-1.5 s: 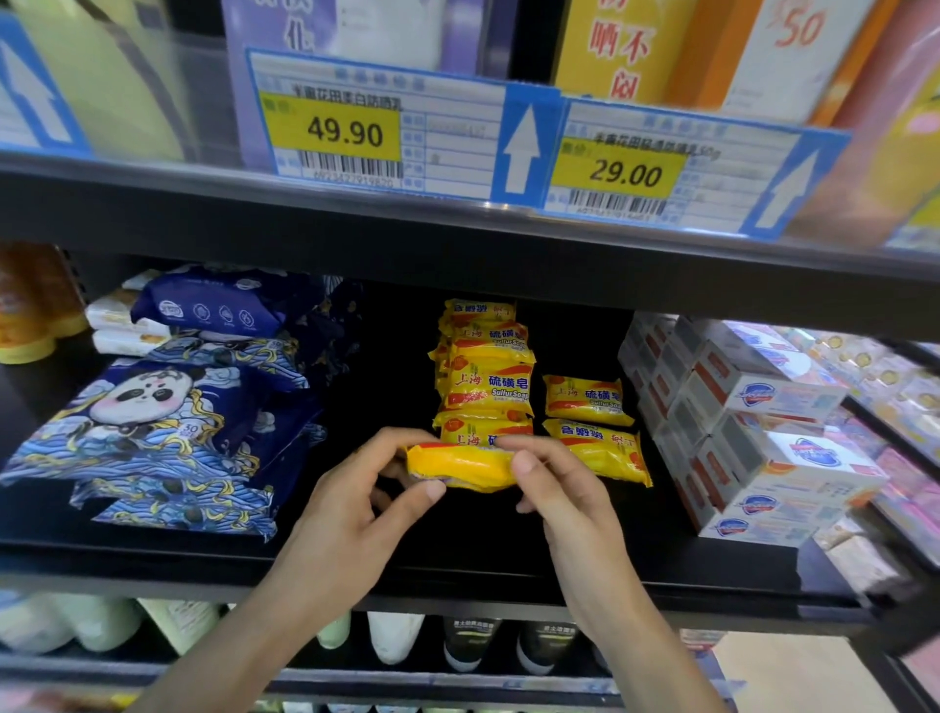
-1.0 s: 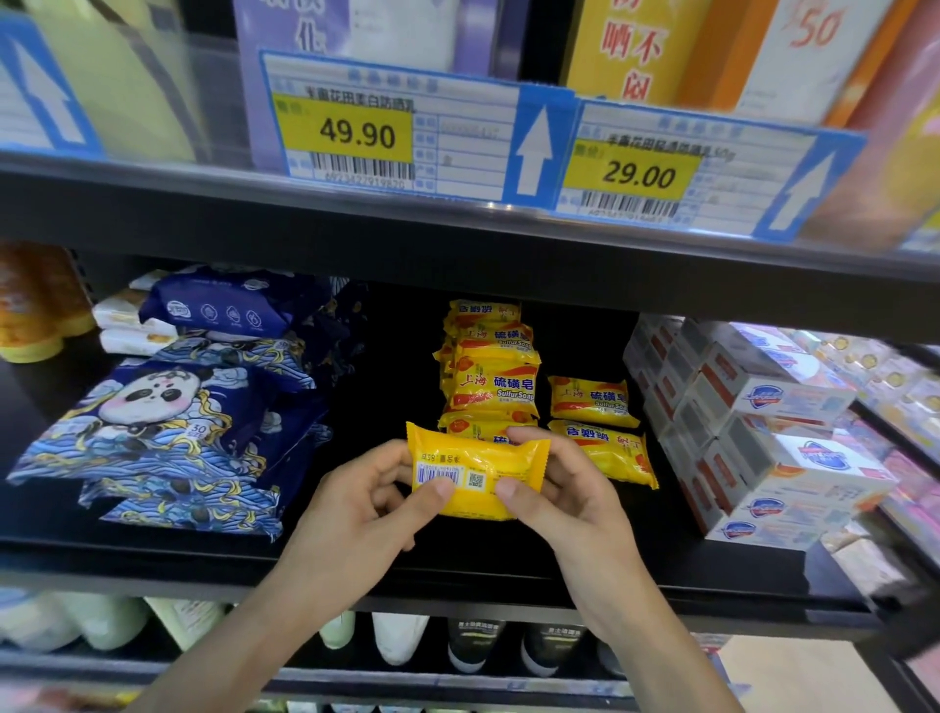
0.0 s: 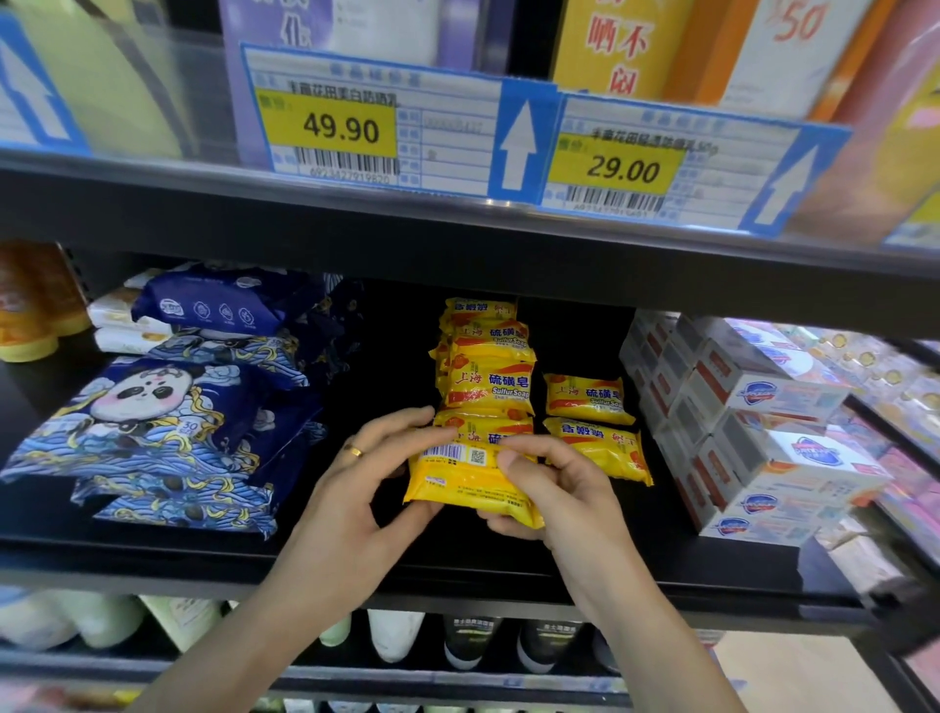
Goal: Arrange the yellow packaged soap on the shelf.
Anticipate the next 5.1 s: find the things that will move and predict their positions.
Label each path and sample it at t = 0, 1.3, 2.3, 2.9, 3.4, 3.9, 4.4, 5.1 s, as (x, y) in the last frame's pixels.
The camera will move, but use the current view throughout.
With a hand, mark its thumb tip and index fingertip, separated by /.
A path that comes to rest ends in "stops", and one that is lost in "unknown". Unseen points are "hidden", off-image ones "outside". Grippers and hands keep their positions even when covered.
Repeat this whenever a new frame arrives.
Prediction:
yellow sulfur soap packet: (473, 478) (453, 478) (593, 402) (601, 420) (609, 436) stops
yellow sulfur soap packet: (485, 425) (485, 425) (485, 425) (485, 425) (467, 460) (438, 475) (449, 472) (471, 470)
left hand: (435, 506)/(454, 434) (435, 472)/(447, 461) (441, 511)/(451, 498) (434, 505)/(442, 501) (417, 481)/(422, 468) (423, 449)/(441, 457) (414, 452)/(439, 469) (416, 504)/(442, 424)
right hand: (502, 457)/(498, 447) (448, 514)/(446, 437) (593, 415)/(578, 362) (528, 450)/(519, 377) (483, 473)/(466, 410) (449, 503)/(450, 420) (505, 465)/(496, 448) (520, 454)/(499, 445)

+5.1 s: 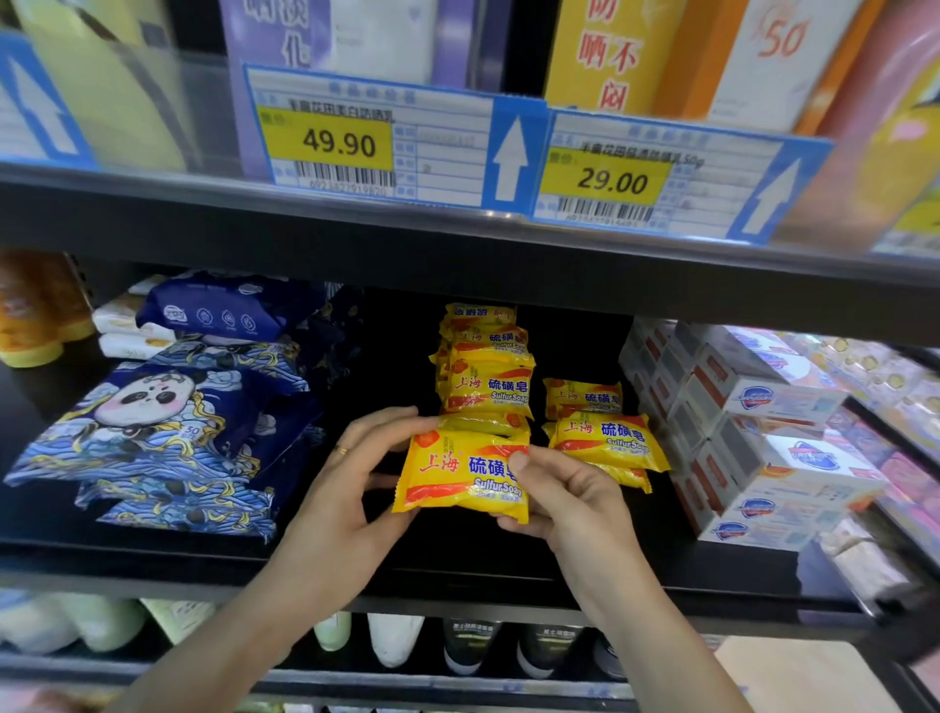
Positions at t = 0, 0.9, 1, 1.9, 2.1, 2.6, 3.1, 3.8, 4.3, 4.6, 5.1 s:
yellow sulfur soap packet: (463, 473) (453, 464) (452, 465) (463, 471) (463, 470) (460, 484) (461, 473) (429, 478) (529, 493) (603, 522) (607, 519)
left hand: (415, 509)/(440, 429) (421, 483)/(429, 441) (420, 481)/(427, 443) (389, 447)/(412, 415) (392, 495)/(423, 415) (431, 511)/(449, 453) (444, 494)/(448, 463) (432, 469)/(445, 462) (422, 466)/(435, 464) (430, 499)/(445, 482) (437, 501)/(444, 481)
right hand: (517, 458)/(498, 449) (532, 450)/(506, 447) (523, 472)/(508, 446) (504, 462)/(485, 461) (504, 461)/(487, 451) (501, 460)/(501, 433) (550, 445)/(511, 434) (430, 520)/(432, 436) (520, 505)/(504, 429) (577, 520)/(555, 452) (532, 439)/(520, 403)

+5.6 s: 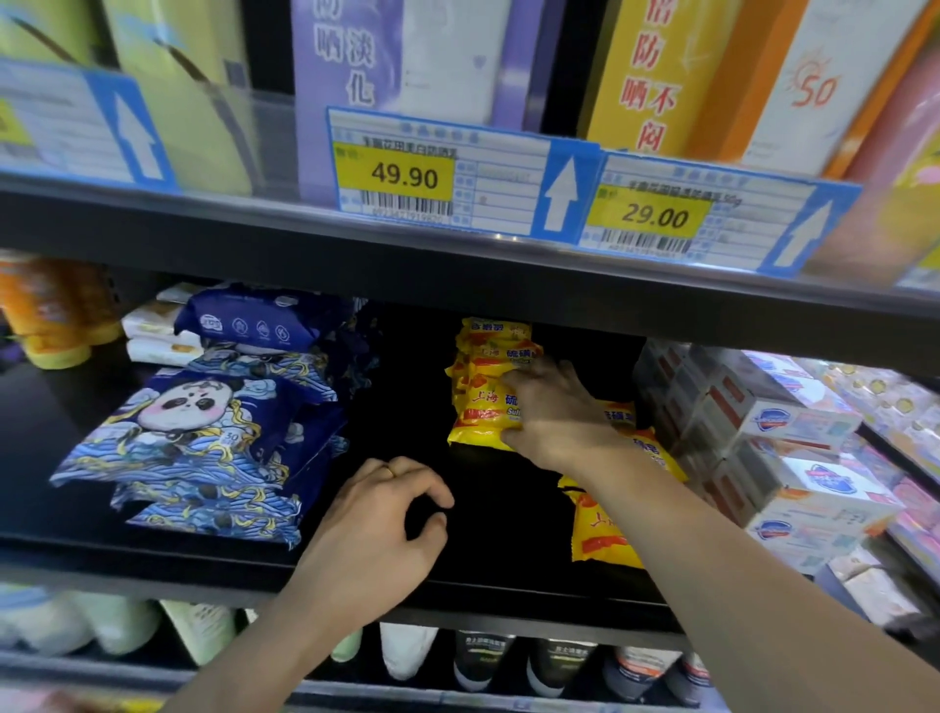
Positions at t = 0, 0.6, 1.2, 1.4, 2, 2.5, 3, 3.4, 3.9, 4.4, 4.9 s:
yellow sulfur soap packet: (496, 400) (473, 455) (460, 497) (469, 497) (485, 485) (479, 496) (469, 486) (473, 487) (478, 494) stops
left hand: (443, 517)/(450, 505) (440, 464)/(451, 451) (434, 469)/(450, 473) (433, 472)/(454, 462) (400, 506)/(447, 432) (440, 530)/(466, 474) (452, 511)/(460, 465) (447, 492)/(456, 472) (452, 492)/(461, 460) (417, 517)/(456, 435) (451, 513)/(466, 467)
right hand: (503, 430)/(504, 380) (468, 485)/(462, 422) (490, 486)/(479, 468) (498, 480)/(492, 478) (520, 471)/(511, 460) (507, 466)/(503, 495) (509, 481)/(504, 442) (489, 519)/(492, 465) (500, 491)/(488, 476) (510, 477)/(497, 464) (518, 468)/(518, 440)

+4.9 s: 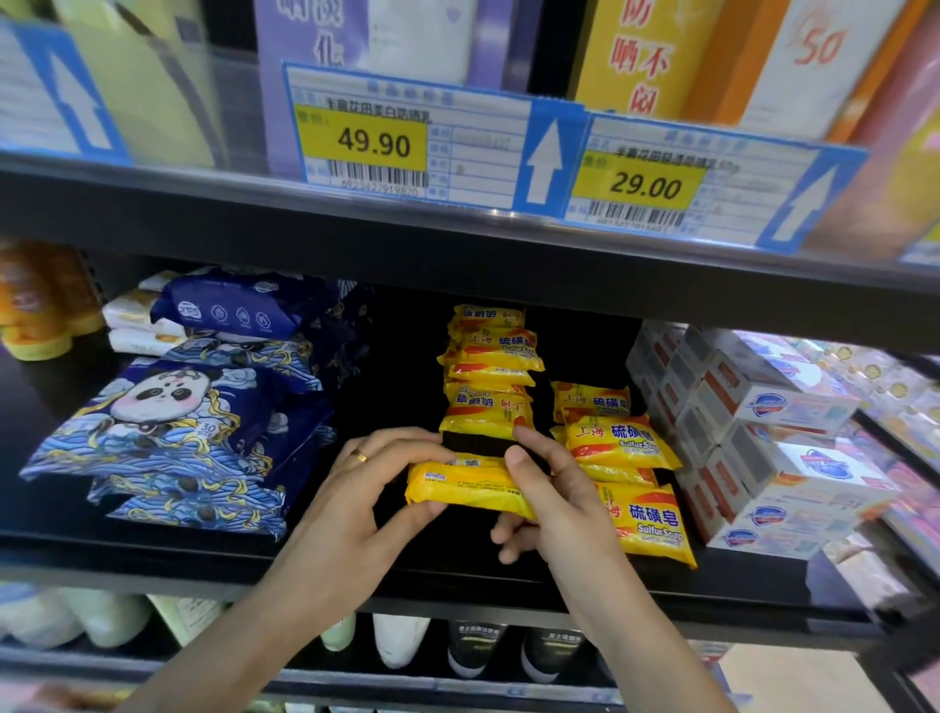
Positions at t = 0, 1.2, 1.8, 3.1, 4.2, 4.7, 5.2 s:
yellow sulfur soap packet: (468, 484) (446, 467) (456, 486) hidden (598, 399) stops
yellow sulfur soap packet: (498, 348) (498, 348) (498, 348) (498, 348) (437, 473) (461, 474) (465, 476)
left hand: (440, 502)/(455, 456) (423, 455)/(439, 452) (420, 455)/(444, 467) (432, 504)/(452, 486) (409, 455)/(420, 447) (391, 451)/(411, 417) (411, 513)/(443, 440)
right hand: (508, 456)/(509, 428) (465, 500)/(505, 433) (443, 516)/(427, 435) (525, 370)/(523, 319) (451, 492)/(490, 414) (498, 460)/(479, 460) (501, 456)/(488, 453)

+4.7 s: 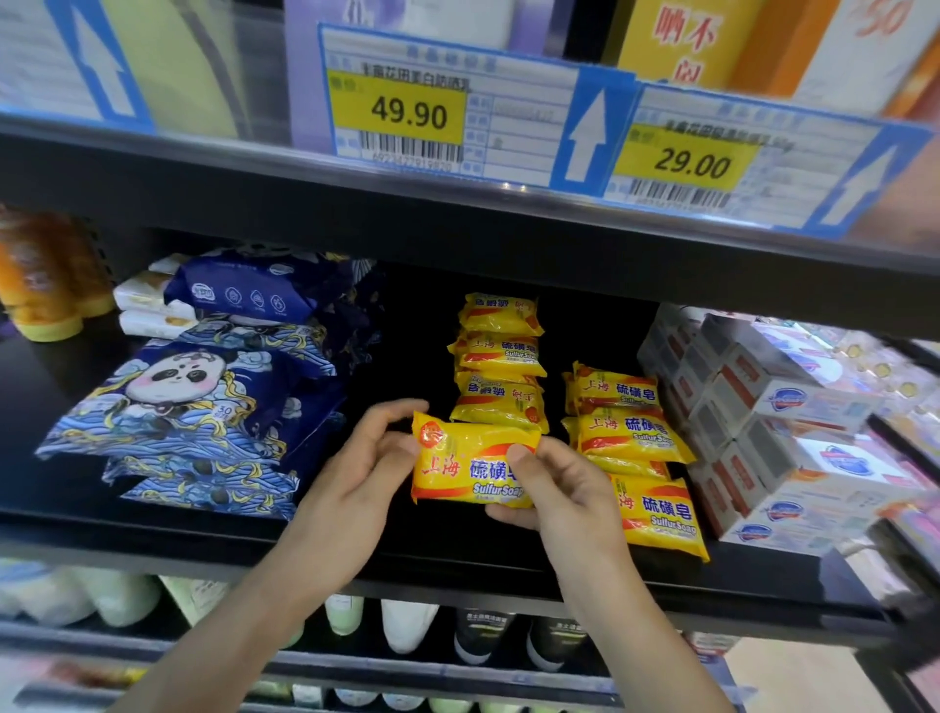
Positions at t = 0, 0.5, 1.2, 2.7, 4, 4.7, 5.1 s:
yellow sulfur soap packet: (474, 463) (480, 465) (475, 464) (479, 458) (472, 460) (460, 466) (572, 394)
left hand: (406, 438)/(425, 405) (423, 501)/(458, 428) (446, 487)/(463, 438) (401, 461)/(437, 400) (445, 485)/(450, 441) (442, 460)/(453, 453) (442, 462)/(456, 451)
right hand: (512, 449)/(493, 449) (515, 445)/(501, 443) (524, 437)/(520, 409) (498, 458)/(536, 442) (500, 466)/(526, 407) (443, 502)/(446, 421) (553, 424)/(548, 357)

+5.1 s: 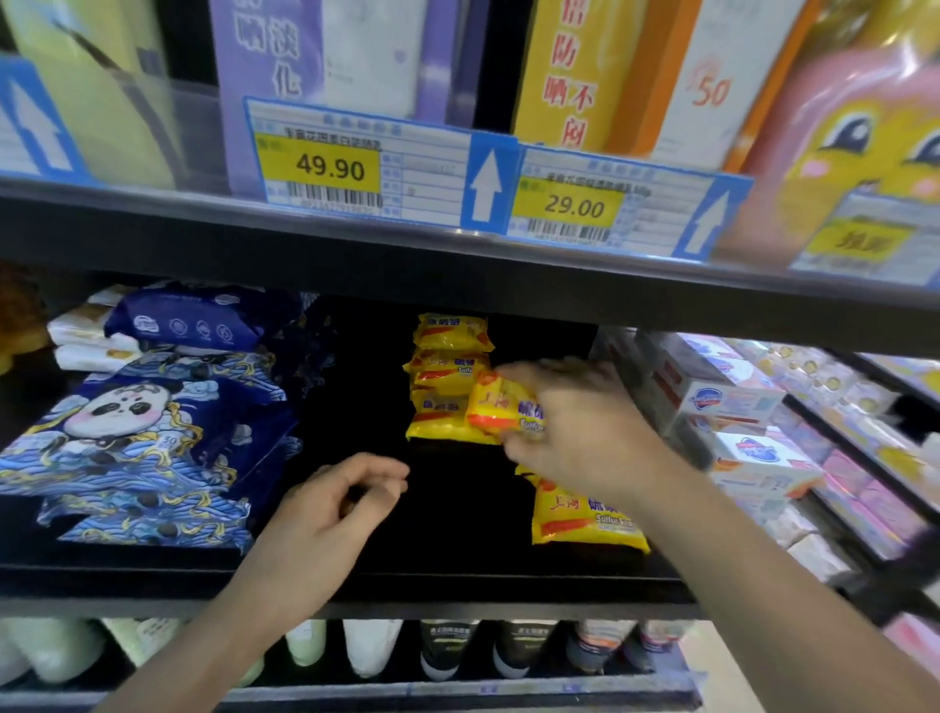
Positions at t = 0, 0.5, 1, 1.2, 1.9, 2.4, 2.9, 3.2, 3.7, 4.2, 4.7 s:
yellow sulfur soap packet: (513, 406) (561, 393) stops
yellow sulfur soap packet: (449, 416) (449, 416) (449, 416) (447, 413) (393, 463) (395, 466) (422, 462) (420, 474) (414, 480) (406, 469) (409, 472)
left hand: (395, 479)/(410, 467) (402, 515)/(411, 491) (403, 518)/(411, 492) (400, 514)/(406, 489) (388, 461)/(394, 465) (382, 464)/(400, 464) (345, 475)/(367, 407) (377, 504)/(400, 427) (398, 504)/(408, 457) (388, 484)/(396, 450) (389, 477)/(401, 450)
right hand: (500, 435)/(494, 372) (564, 383)/(537, 367) (452, 427)/(446, 392) (459, 436)/(443, 404) (398, 505)/(395, 418) (426, 465)/(438, 432) (455, 459)/(451, 450) (454, 456)/(447, 454) (459, 444)/(450, 438) (447, 486)/(450, 442) (440, 474)/(432, 456)

